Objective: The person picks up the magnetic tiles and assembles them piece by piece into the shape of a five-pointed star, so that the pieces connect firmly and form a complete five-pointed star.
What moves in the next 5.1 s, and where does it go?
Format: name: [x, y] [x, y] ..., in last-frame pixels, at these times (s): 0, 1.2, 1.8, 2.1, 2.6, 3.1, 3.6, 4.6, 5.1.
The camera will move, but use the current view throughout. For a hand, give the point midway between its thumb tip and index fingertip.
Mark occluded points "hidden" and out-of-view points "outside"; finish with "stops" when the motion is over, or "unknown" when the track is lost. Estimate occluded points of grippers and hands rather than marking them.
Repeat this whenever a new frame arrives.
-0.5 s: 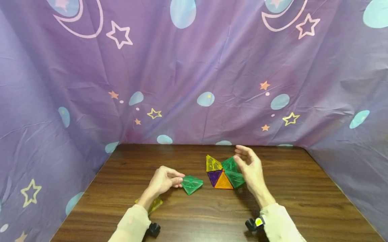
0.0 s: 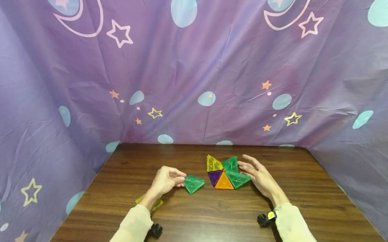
multicolored magnetic tile star assembly: [226, 173] [214, 184] [225, 173] [225, 171] [232, 170] stops
green magnetic tile pyramid: [193, 184] [197, 182] [208, 168] [208, 166] [215, 166] [216, 166] [217, 163] stops
yellow magnetic tile pyramid: [153, 203] [153, 203] [153, 203] [153, 203] [157, 198] [188, 186] [195, 182] stops
left hand: [191, 176] [192, 171] [184, 169] [168, 178] [165, 197] [188, 183] [193, 183] [194, 184] [197, 177]
right hand: [247, 160] [235, 173] [246, 163] [246, 163] [254, 162] [256, 162] [255, 158] [206, 182] [209, 176]

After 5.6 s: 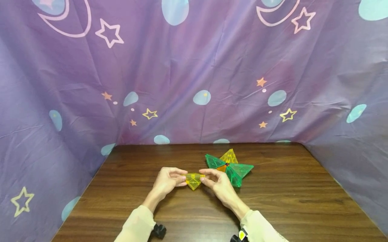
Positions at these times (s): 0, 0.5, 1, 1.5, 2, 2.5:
yellow magnetic tile pyramid: [194, 180] [194, 179] [200, 178] [208, 175] stops
left hand: [192, 174] [191, 174] [196, 173] [206, 172] [198, 167] [179, 177]
right hand: [206, 173] [235, 146] [246, 164] [240, 168] stops

